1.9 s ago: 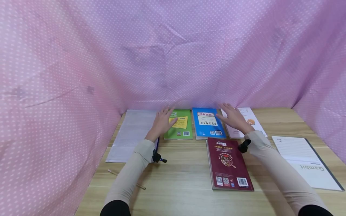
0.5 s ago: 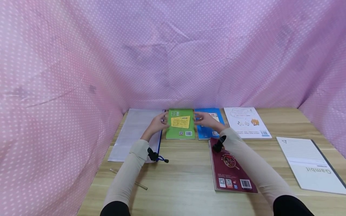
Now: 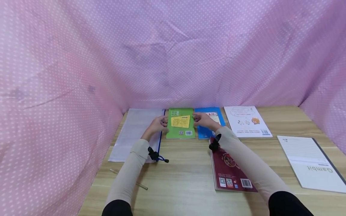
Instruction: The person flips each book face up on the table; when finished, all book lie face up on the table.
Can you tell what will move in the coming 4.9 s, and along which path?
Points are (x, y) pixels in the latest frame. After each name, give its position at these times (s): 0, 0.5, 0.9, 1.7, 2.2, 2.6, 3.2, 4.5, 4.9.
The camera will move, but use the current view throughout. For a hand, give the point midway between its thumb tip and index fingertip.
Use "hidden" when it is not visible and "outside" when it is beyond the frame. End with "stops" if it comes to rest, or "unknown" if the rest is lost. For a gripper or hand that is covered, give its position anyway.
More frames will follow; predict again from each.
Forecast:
left hand: (167, 124) (167, 129) (165, 131) (165, 131) (166, 131) (168, 130) (168, 128) (174, 128) (176, 128)
right hand: (192, 119) (192, 120) (192, 121) (192, 120) (193, 118) (193, 117) (191, 115) (190, 110) (189, 108)

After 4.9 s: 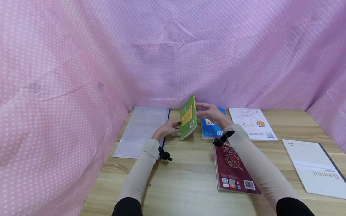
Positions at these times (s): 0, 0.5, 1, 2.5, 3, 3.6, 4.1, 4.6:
green book: (188, 118) (187, 118) (186, 117) (184, 117) (183, 117) (181, 117) (178, 117) (176, 117)
left hand: (181, 128) (181, 128) (182, 126) (185, 111) (182, 110) (178, 111) (173, 110) (169, 111)
right hand: (194, 108) (191, 107) (190, 107) (185, 110) (184, 115) (183, 119) (181, 120) (180, 122)

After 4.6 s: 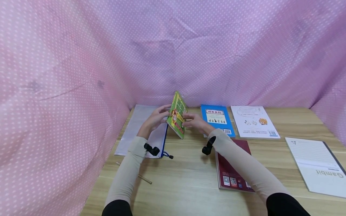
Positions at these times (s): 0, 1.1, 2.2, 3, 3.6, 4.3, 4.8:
green book: (177, 115) (174, 118) (177, 121) (181, 120) stops
left hand: (170, 110) (162, 114) (164, 123) (167, 123) (167, 126) stops
right hand: (181, 120) (181, 123) (185, 125) (187, 127) (190, 128) stops

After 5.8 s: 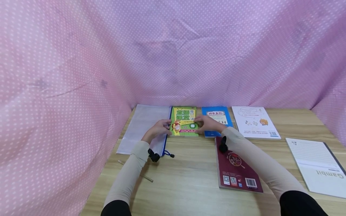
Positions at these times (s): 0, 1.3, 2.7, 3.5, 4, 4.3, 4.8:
left hand: (170, 128) (199, 123) (205, 128) stops
right hand: (193, 127) (218, 120) (224, 120) stops

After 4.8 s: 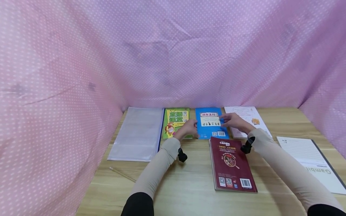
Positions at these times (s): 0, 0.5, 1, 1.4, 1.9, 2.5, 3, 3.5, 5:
blue book: (211, 122) (210, 123) (210, 120) (209, 118) (208, 117) (205, 115) (201, 116) (194, 117) (192, 117)
left hand: (198, 129) (198, 130) (198, 129) (197, 130) (197, 129) (205, 121) (202, 115) (193, 111) (183, 114)
right hand: (220, 122) (220, 119) (223, 113) (220, 109) (218, 108) (211, 107) (204, 110) (195, 114) (196, 122)

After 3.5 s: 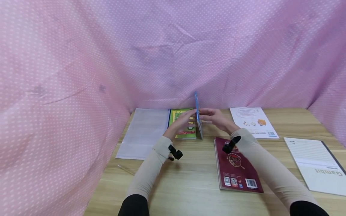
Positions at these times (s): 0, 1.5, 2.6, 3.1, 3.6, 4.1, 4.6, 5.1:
blue book: (198, 116) (197, 117) (203, 120) (207, 121) (208, 122) stops
left hand: (197, 111) (188, 114) (192, 121) (195, 123) (196, 124) stops
right hand: (199, 114) (201, 122) (210, 126) (215, 127) (217, 127) stops

